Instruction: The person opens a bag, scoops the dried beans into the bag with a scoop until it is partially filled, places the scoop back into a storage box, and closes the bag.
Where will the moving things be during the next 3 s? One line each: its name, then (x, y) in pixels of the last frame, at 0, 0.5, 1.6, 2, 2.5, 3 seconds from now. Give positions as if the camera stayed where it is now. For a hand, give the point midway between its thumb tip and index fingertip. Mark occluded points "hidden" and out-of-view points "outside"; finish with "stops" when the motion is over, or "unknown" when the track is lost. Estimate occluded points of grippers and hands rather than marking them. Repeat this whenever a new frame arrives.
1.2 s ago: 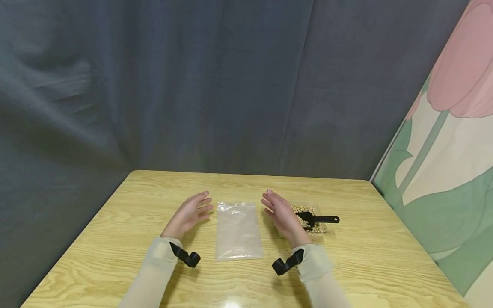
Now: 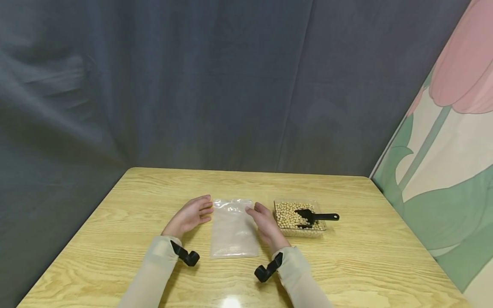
left hand: (215, 198) (215, 199) (219, 195) (223, 193) (227, 193) (229, 191)

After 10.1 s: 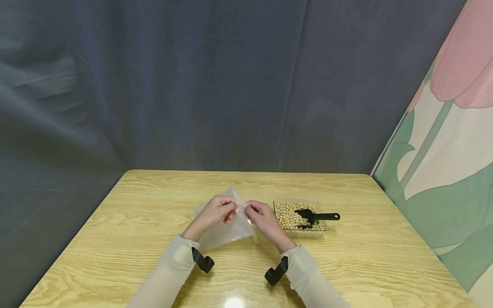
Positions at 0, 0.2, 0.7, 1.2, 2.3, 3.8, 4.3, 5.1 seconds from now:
clear plastic zip bag: (224, 222) (224, 222) (222, 224) (222, 226) (221, 228) (223, 226) (223, 228) (222, 233)
left hand: (241, 210) (240, 211) (238, 211) (236, 214) (232, 219) (239, 201) (238, 203) (242, 209)

